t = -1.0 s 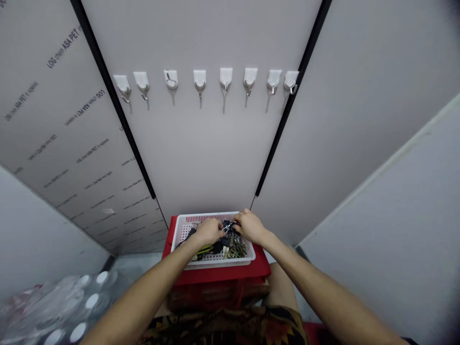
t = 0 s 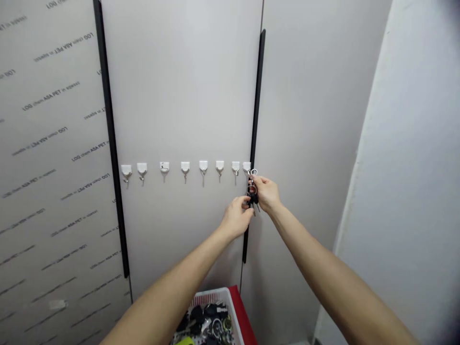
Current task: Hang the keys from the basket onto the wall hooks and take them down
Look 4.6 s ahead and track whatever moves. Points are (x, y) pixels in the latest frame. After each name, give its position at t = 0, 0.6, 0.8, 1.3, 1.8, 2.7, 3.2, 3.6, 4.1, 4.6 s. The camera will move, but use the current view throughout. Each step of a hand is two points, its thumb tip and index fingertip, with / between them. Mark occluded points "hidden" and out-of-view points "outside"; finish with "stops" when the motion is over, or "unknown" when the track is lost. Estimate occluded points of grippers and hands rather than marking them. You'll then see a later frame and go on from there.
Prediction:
black keys on a metal carabiner clip: (253, 193) (245, 198) stops
bunch of brass keys on large rings: outside outside outside outside outside (214, 301) (208, 290) (222, 228) (235, 191) (233, 196)
left hand: (251, 210)/(252, 199) (232, 238)/(231, 227) (206, 289)/(209, 280) (199, 322)/(202, 312) (206, 338)/(210, 330) (211, 289)/(212, 292) (209, 266)/(210, 270) (218, 215)/(219, 211) (235, 195)/(237, 184) (187, 296)/(192, 287)
right hand: (251, 176)/(250, 181) (250, 191)/(250, 191) (239, 240)/(237, 237) (217, 315)/(212, 310) (218, 341)/(217, 337) (215, 279)/(216, 283) (215, 272)/(213, 270) (225, 213)/(226, 215) (237, 180)/(239, 181) (211, 295)/(207, 296)

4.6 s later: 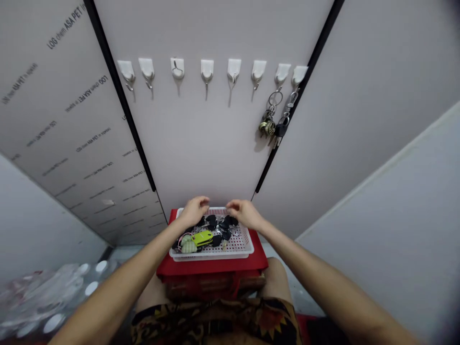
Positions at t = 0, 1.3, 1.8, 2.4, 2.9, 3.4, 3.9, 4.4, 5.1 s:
pair of black oval-headed keys: hidden (232, 172) (252, 102) (251, 110) stops
black strap keychain with neon tag and charms: (197, 241) (197, 241) (197, 241) (197, 241) (188, 244) (196, 244) (208, 230) (231, 162) (226, 155)
left hand: (208, 207)/(212, 202) (224, 167)/(225, 161) (252, 111)/(261, 90) (195, 206)/(199, 198) (187, 237)/(184, 243) (189, 236)/(190, 235) (208, 213)/(211, 215) (238, 115)/(237, 111) (228, 129)/(230, 122)
right hand: (230, 209)/(226, 209) (236, 156)/(236, 159) (264, 74)/(263, 78) (230, 178)/(226, 176) (192, 238)/(190, 240) (204, 237)/(200, 243) (207, 201)/(202, 195) (237, 92)/(243, 89) (234, 102)/(239, 98)

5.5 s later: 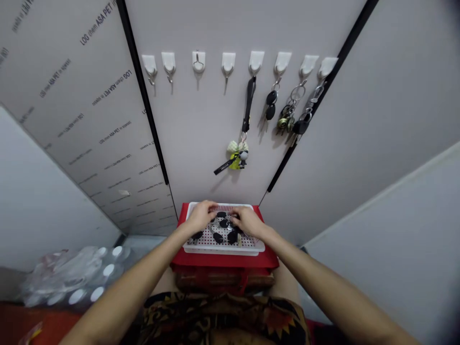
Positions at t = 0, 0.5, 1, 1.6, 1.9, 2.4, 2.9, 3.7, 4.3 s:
small bunch of black-headed keys: hidden (235, 221) (231, 209) (218, 156) (222, 95) (223, 103) stops
fanned bunch of black-headed keys: hidden hidden hidden (210, 217) (210, 217) (210, 217) (218, 219) (213, 209) (211, 179)
left hand: (215, 214)/(219, 207) (219, 227)/(223, 218) (231, 212)/(231, 216) (217, 140)/(220, 141) (212, 89)/(221, 82) (208, 143)/(210, 134) (211, 222)/(215, 215) (210, 207)/(214, 205) (206, 177)/(209, 175)
right hand: (231, 219)/(228, 218) (233, 214)/(235, 216) (235, 186)/(239, 189) (221, 143)/(219, 149) (229, 74)/(227, 78) (234, 136)/(230, 127) (225, 220)/(223, 214) (217, 204)/(217, 206) (218, 171)/(216, 176)

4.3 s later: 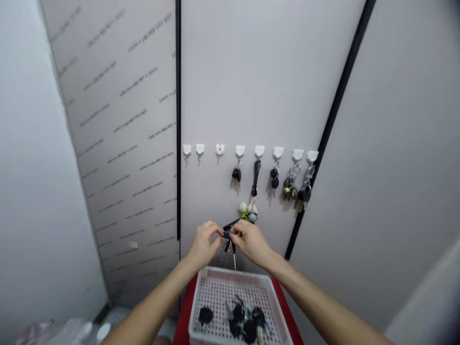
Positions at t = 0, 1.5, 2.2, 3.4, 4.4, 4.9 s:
fanned bunch of black-headed keys: (229, 243) (217, 168) stops
silver and black keys on a metal clasp: (239, 321) hidden (243, 312) (222, 264) (229, 246) (196, 176)
left hand: (222, 239)/(226, 237) (214, 171)/(215, 168) (236, 322)/(240, 309) (214, 256)/(217, 257) (226, 239)/(230, 231) (200, 161)/(202, 164)
right hand: (233, 234)/(232, 238) (223, 159)/(218, 159) (251, 315)/(247, 311) (226, 281)/(222, 271) (225, 226)/(223, 225) (203, 166)/(195, 161)

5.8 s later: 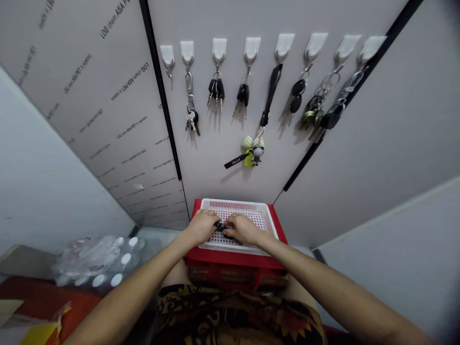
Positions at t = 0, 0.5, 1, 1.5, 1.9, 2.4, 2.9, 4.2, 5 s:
fanned bunch of black-headed keys: (216, 91) (216, 91) (216, 91) (216, 91) (216, 91) (216, 91) (216, 91) (222, 173) (236, 217)
silver and black keys on a metal clasp: (192, 115) (192, 115) (192, 115) (192, 115) (192, 115) (192, 115) (192, 115) (159, 70) (129, 5)
black-headed keys on a small ring: (221, 227) (224, 211) (193, 142) (166, 86) (171, 98) (171, 98) (171, 98) (149, 77) (124, 24)
left hand: (216, 228)/(222, 224) (221, 209)/(227, 203) (193, 138)/(200, 140) (159, 62)/(166, 85) (171, 129)/(172, 130) (247, 118)/(220, 78) (260, 110)/(236, 68) (152, 49)/(156, 48) outside
right hand: (224, 232)/(225, 230) (225, 201)/(224, 206) (194, 129)/(193, 133) (165, 66)/(160, 69) (182, 117)/(175, 110) (271, 122)/(303, 67) (265, 113)/(283, 67) (234, 173)/(226, 176) (239, 84)/(243, 84)

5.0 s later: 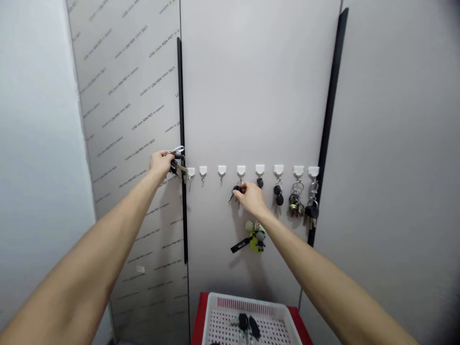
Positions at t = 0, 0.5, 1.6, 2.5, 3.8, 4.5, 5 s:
black keys on a metal carabiner clip: (312, 206) (312, 206) (312, 206) (312, 206) (312, 206) (314, 208) (320, 185)
bunch of brass keys on large rings: (295, 201) (295, 201) (295, 201) (295, 201) (294, 204) (327, 224) (332, 198)
pair of black oval-headed keys: (278, 195) (278, 195) (278, 195) (279, 179) (287, 195) (325, 213) (326, 189)
black strap keychain with neon tag and charms: (255, 234) (255, 234) (255, 234) (254, 223) outside outside outside
small bunch of black-headed keys: (238, 192) (243, 176) (244, 298) outside hidden hidden hidden
silver and black keys on a metal clasp: (178, 162) (219, 286) outside outside hidden hidden hidden
black-headed keys on a small ring: (173, 167) (235, 271) outside outside hidden hidden hidden
left hand: (173, 157)/(176, 155) (224, 271)/(234, 275) (229, 296)/(232, 275) (265, 182)/(270, 185) (263, 339)/(267, 338) outside/(262, 344) unknown
right hand: (236, 191)/(239, 190) (245, 167)/(243, 171) (240, 275)/(232, 281) (290, 171)/(288, 180) (302, 197)/(299, 199) (313, 201)/(316, 203) (321, 177)/(320, 183)

